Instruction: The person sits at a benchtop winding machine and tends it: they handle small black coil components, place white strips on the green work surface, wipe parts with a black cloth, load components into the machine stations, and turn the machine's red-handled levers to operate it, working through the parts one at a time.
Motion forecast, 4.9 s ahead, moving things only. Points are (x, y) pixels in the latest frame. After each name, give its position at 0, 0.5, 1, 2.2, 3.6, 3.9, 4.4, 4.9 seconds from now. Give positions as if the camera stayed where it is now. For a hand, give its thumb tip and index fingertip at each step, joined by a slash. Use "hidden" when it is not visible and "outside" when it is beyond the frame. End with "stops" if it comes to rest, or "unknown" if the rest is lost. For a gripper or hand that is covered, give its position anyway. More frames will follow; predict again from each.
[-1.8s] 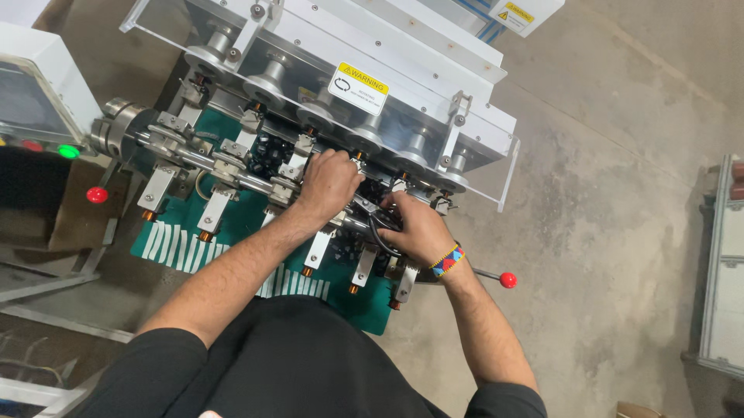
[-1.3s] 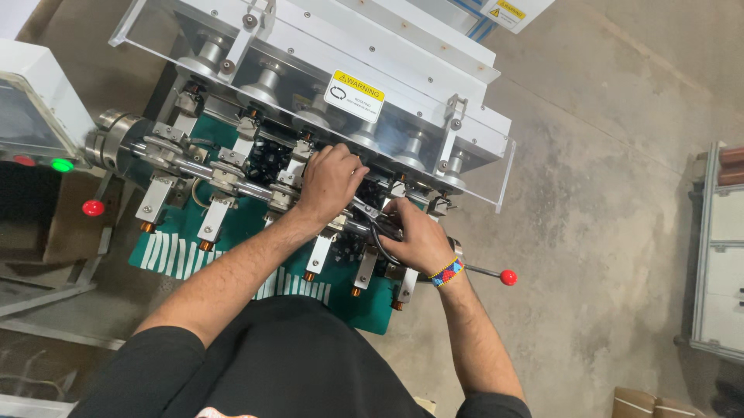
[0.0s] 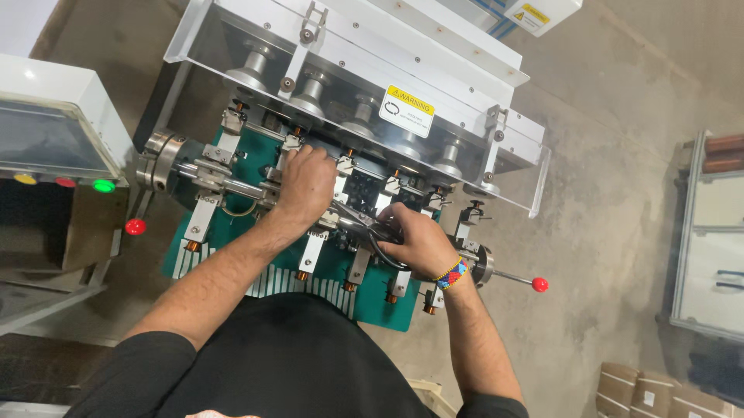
black-handled scissors: (372, 229) (309, 205) (295, 207) (318, 320) hidden hidden hidden hidden
small black copper-wound coil: (431, 310) (431, 310) (431, 310) (431, 310) (431, 310) (429, 310) (413, 325) (322, 321)
left hand: (333, 174)/(328, 178) (294, 163)/(278, 157) (269, 147)/(261, 147) (204, 123)/(195, 121) (412, 333)/(413, 330) (388, 341)/(389, 337) (377, 366)/(385, 353) (318, 328)/(323, 306)
right hand: (379, 246)/(386, 218) (315, 226)/(326, 183) (303, 228)/(310, 192) (314, 332)/(318, 318) (433, 333)/(428, 325) (428, 307)/(414, 308) (418, 321)/(404, 332) (336, 329)/(316, 348)

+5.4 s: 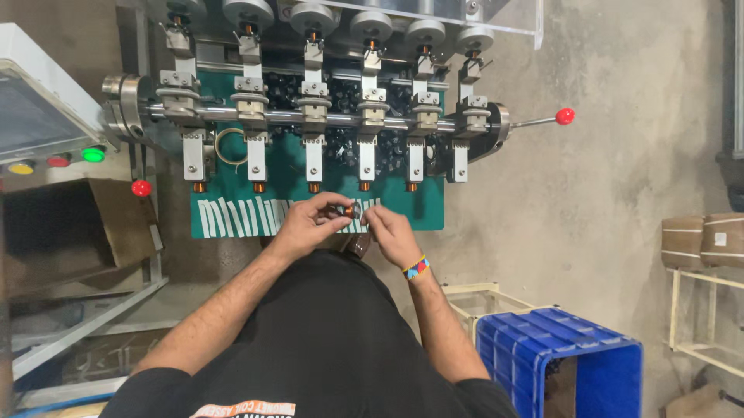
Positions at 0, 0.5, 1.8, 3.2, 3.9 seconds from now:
small black copper-wound coil: (350, 211) (361, 201) (362, 225) hidden (430, 205)
white tape strip: hidden hidden (366, 229) hidden (431, 206)
left hand: (346, 222)/(349, 203) (360, 210)/(354, 199) (360, 230)/(362, 212) (395, 232)/(383, 206) (413, 209)/(412, 208)
right hand: (367, 209)/(363, 220) (363, 240)/(356, 241) (369, 241)/(368, 233) (405, 243)/(401, 226) (432, 209)/(432, 199)

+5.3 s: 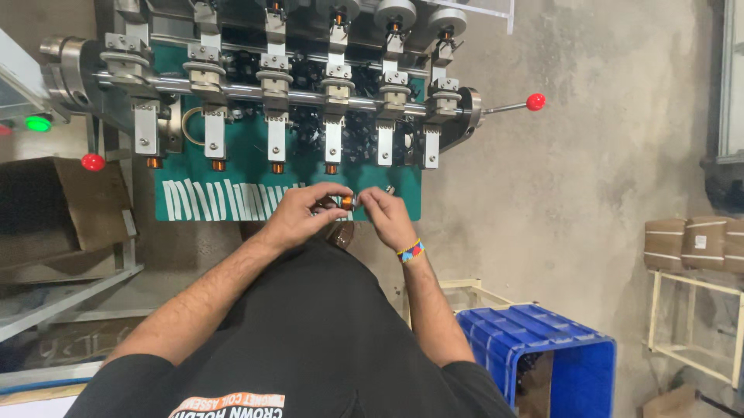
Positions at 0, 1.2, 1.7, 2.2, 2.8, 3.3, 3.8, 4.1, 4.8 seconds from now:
small black copper-wound coil: (348, 202) (309, 202) (331, 200) (335, 203) (359, 210) (325, 205) (371, 200) (375, 191) (375, 191)
white tape strip: hidden (341, 199) (334, 218) (329, 207) (356, 213) (332, 206) (372, 200) (376, 191) (376, 191)
left hand: (341, 214)/(347, 194) (314, 212)/(306, 184) (323, 215)/(329, 194) (327, 207)/(334, 198) (352, 214)/(357, 195) (329, 214)/(321, 178) (324, 207)/(319, 179) (356, 157)/(351, 142) (320, 216)/(322, 212)
right hand: (363, 195)/(357, 203) (342, 209)/(343, 206) (336, 214)/(343, 196) (348, 209)/(350, 205) (369, 196)/(368, 186) (340, 216)/(332, 198) (374, 200)/(376, 186) (345, 224)/(346, 210) (336, 161)/(325, 170)

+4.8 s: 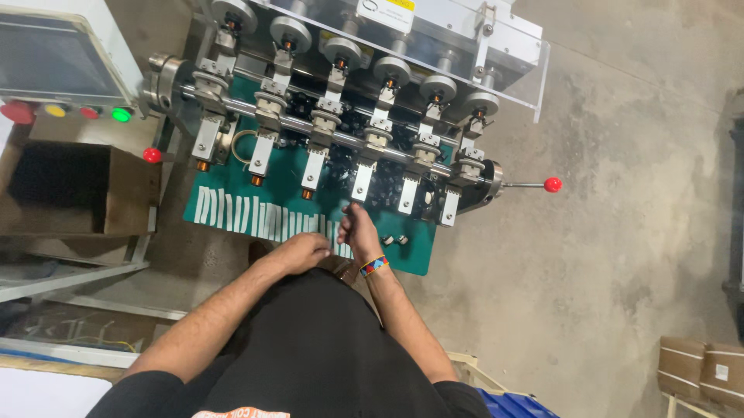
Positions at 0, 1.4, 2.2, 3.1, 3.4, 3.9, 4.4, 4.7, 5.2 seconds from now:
small black copper-wound coil: (350, 208) (361, 231) (313, 224) (363, 236) (361, 239) (324, 227) (363, 247) (375, 233) (375, 233)
white tape strip: hidden hidden (343, 233) (357, 239) (356, 242) (330, 233) (363, 249) (366, 244) (373, 234)
left hand: (330, 252)/(333, 248) (353, 242)/(349, 226) (320, 242)/(317, 217) (349, 238)/(356, 230) (349, 246)/(357, 231) (326, 245)/(331, 203) (315, 211)/(310, 197) (334, 199)/(336, 191) (289, 245)/(290, 239)
right hand: (357, 204)/(345, 211) (337, 259)/(332, 273) (338, 247)/(340, 244) (371, 244)/(372, 240) (366, 236)/(369, 226) (334, 240)/(333, 223) (363, 248)/(366, 244) (356, 250)/(359, 237) (307, 192)/(293, 198)

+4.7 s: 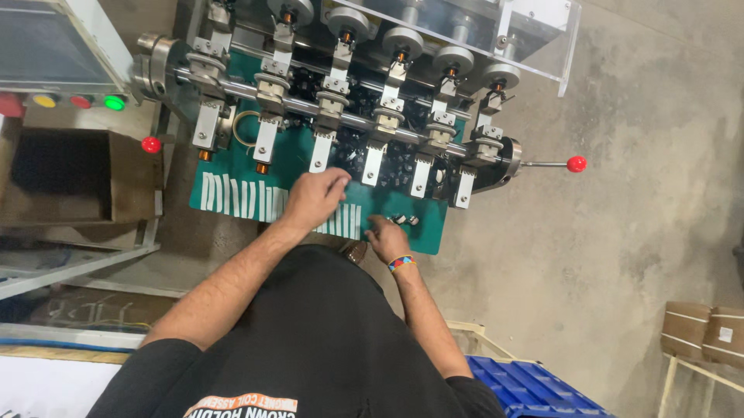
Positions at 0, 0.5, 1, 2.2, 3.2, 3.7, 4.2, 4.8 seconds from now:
small black copper-wound coil: (312, 181) (311, 181) (328, 222) (332, 194) (328, 218) (351, 217) (320, 208) (320, 200)
white tape strip: hidden hidden hidden hidden (361, 217) (348, 245) (327, 220) (330, 209)
left hand: (346, 184)/(348, 175) (300, 229)/(301, 224) (318, 232)/(331, 218) (336, 203)/(330, 190) (333, 228)/(328, 214) (347, 229)/(352, 195) (326, 216)/(326, 197) (321, 214)/(321, 192)
right hand: (368, 232)/(370, 218) (316, 176)/(302, 183) (339, 208)/(337, 238) (340, 234)/(340, 236) (359, 206)/(362, 202) (354, 223)/(355, 214) (342, 232)/(337, 243) (339, 223)/(335, 231)

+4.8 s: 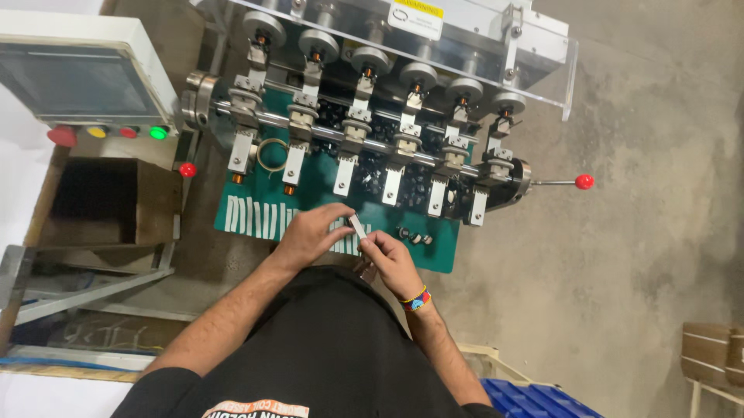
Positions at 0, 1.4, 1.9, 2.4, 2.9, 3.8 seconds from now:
small black copper-wound coil: (350, 219) (353, 234) (373, 246) (406, 231) stops
small black copper-wound coil: (288, 189) (288, 189) (288, 189) (288, 189) (285, 186) (344, 205)
white tape strip: (358, 228) (358, 235) (372, 248) (406, 231) stops
left hand: (348, 233)/(348, 212) (355, 246)/(359, 208) (359, 240)/(351, 228) (328, 194)/(330, 191) (291, 240)/(300, 236) (343, 215)/(345, 200)
right hand: (364, 241)/(360, 249) (364, 233)/(366, 228) (372, 251)/(375, 244) (379, 242)/(387, 234) (294, 184)/(284, 189) (358, 234)/(353, 242)

